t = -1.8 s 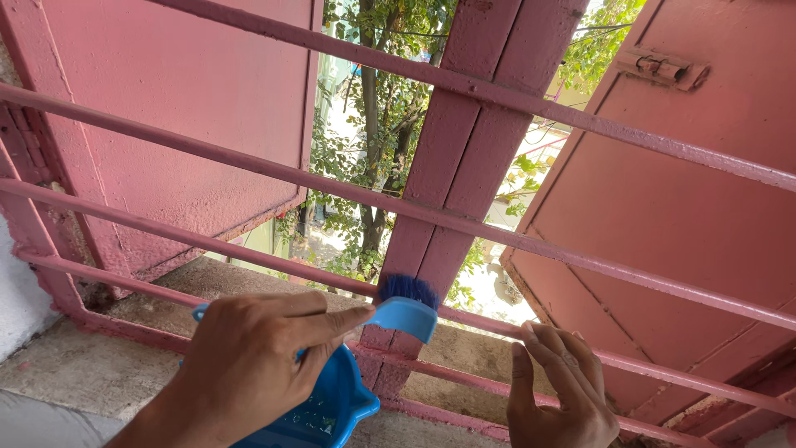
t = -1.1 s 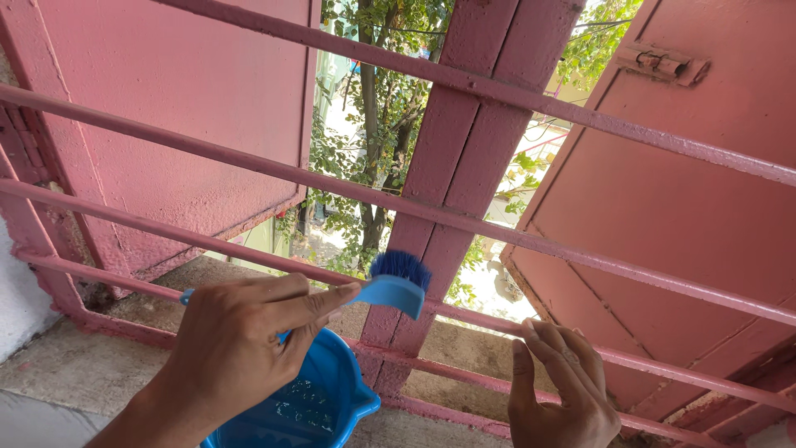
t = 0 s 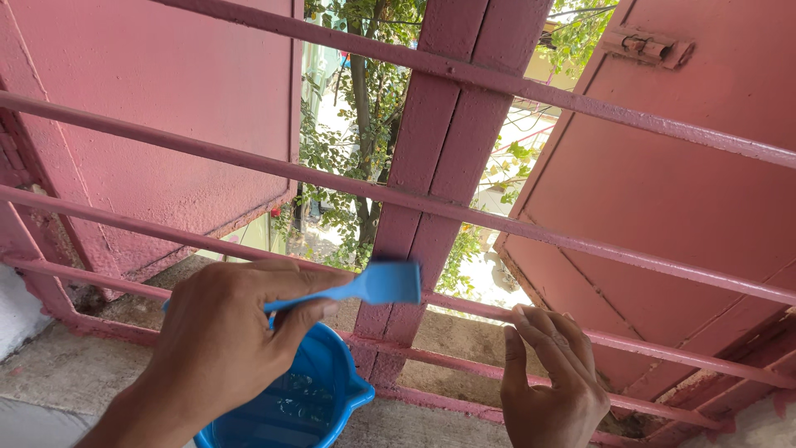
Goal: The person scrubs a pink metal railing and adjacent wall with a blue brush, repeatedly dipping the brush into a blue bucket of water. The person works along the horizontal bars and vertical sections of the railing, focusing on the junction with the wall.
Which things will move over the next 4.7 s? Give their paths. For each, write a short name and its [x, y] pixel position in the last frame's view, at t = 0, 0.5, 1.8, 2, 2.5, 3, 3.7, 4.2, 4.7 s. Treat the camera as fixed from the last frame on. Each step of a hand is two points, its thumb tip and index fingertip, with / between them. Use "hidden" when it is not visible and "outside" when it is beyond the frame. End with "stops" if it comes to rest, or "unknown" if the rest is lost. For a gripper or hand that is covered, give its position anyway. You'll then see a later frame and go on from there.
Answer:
blue scrub brush: [352, 289] [361, 303] [381, 271] [380, 307] [389, 259] [368, 272] [394, 314] [331, 302] [448, 327]
left hand: [330, 304]/[345, 274] [323, 334]/[362, 284] [346, 303]/[373, 263] [342, 331]/[379, 291] [348, 284]/[377, 258] [329, 298]/[357, 266] [348, 337]/[384, 309] [304, 323]/[322, 295] [411, 349]/[437, 323]

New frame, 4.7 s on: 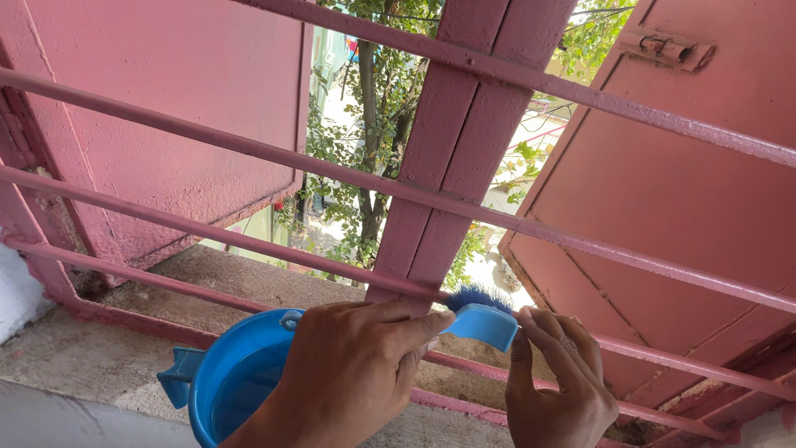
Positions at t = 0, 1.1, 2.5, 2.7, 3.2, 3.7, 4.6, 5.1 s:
blue scrub brush: [454, 324] [427, 326] [421, 326] [402, 320] [338, 328] [406, 335] [375, 326] [359, 324]
left hand: [415, 345]/[443, 319] [399, 343]/[416, 321] [393, 343]/[412, 322] [378, 331]/[396, 311] [313, 347]/[332, 320] [377, 348]/[399, 329] [349, 343]/[372, 318] [338, 338]/[356, 313]

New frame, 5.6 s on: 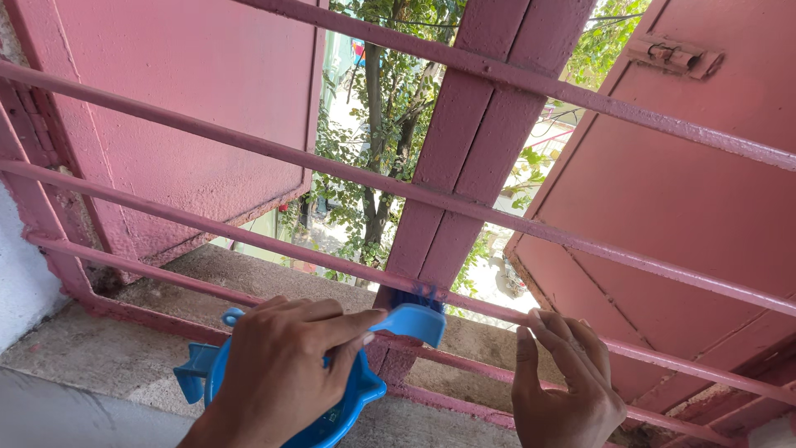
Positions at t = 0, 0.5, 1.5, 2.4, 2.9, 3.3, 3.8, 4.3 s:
blue scrub brush: [387, 322] [383, 321] [377, 319] [387, 333] [375, 339] [411, 355] [361, 330] [409, 341]
left hand: [362, 340]/[383, 313] [361, 334]/[380, 311] [358, 330]/[372, 310] [365, 347]/[383, 327] [358, 351]/[377, 334] [394, 366]/[409, 348] [352, 340]/[358, 329] [383, 332]/[404, 335]

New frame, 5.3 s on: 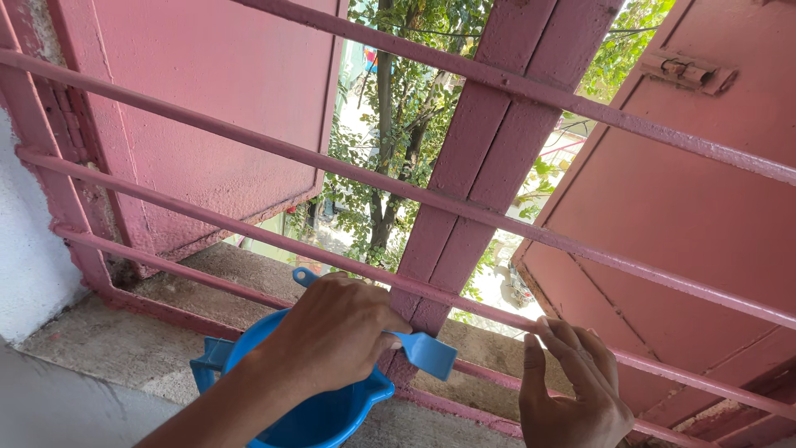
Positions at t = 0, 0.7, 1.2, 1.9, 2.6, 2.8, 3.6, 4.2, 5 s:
blue scrub brush: [403, 341] [392, 306] [395, 308] [376, 340] [373, 347] [380, 313] [382, 345] [375, 346] [353, 337]
left hand: [394, 342]/[400, 336] [379, 308]/[385, 303] [377, 309]/[388, 301] [355, 342]/[376, 330] [355, 347]/[374, 336] [356, 320]/[374, 304] [366, 355]/[379, 336] [358, 355]/[370, 334] [322, 357]/[317, 346]
right hand: [535, 338]/[542, 323] [534, 339]/[541, 326] [535, 338]/[543, 324] [534, 336]/[542, 324] [536, 336]/[543, 324] [537, 336]/[543, 325] [533, 337]/[540, 324] [530, 341]/[541, 323] [384, 422]/[403, 378]

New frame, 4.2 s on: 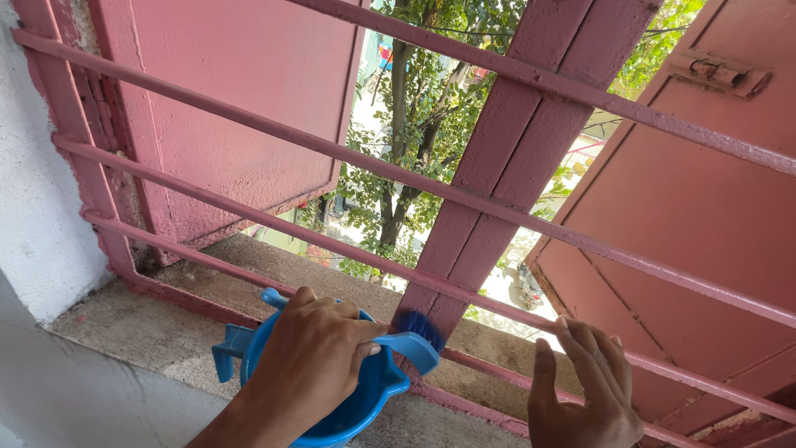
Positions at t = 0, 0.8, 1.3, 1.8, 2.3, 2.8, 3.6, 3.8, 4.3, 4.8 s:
blue scrub brush: [389, 340] [366, 331] [448, 321] [434, 328] [363, 393] [343, 400] [494, 421] [521, 429] [540, 442] [539, 416]
small blue plastic bucket with spout: [316, 375] [316, 375] [316, 375] [324, 372] [319, 386] [311, 388] [467, 416] [489, 426] [501, 431] [483, 410]
left hand: [372, 348]/[384, 327] [338, 348]/[333, 336] [259, 340]/[262, 310] [285, 339]/[273, 325] [264, 389]/[250, 389] [259, 402]/[245, 399] [422, 410]/[405, 407] [442, 399]/[426, 399] [459, 396]/[442, 391] [457, 380]/[441, 353]
right hand: [545, 340]/[557, 323] [393, 416]/[412, 374] [405, 389]/[428, 348] [420, 356]/[438, 327] [378, 412]/[379, 386] [362, 399]/[370, 381] [520, 443]/[529, 422] [538, 442]/[548, 422] outside/[569, 445] outside/[574, 425]

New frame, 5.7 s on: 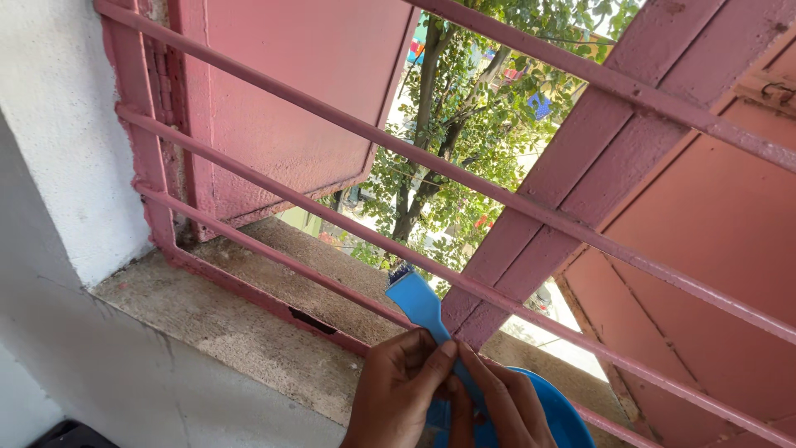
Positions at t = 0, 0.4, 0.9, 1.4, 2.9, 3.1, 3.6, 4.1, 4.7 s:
blue scrub brush: [439, 333] [365, 293] [310, 252] [299, 241] [414, 258] [425, 265] [378, 264] [354, 250] [415, 288]
left hand: [450, 346]/[458, 358] [372, 304]/[379, 317] [299, 259]/[300, 249] [289, 248]/[288, 242] [416, 259]/[401, 259] [425, 266]/[410, 269] [378, 270]/[368, 264] [350, 251]/[344, 242] [411, 294]/[401, 286]
right hand: [457, 382]/[468, 345] [394, 356]/[396, 331] [400, 332]/[413, 316] [392, 284]/[412, 248] [490, 317]/[491, 299] [491, 317]/[492, 296] [493, 318]/[492, 298] [495, 320]/[494, 299] [498, 325]/[496, 302]

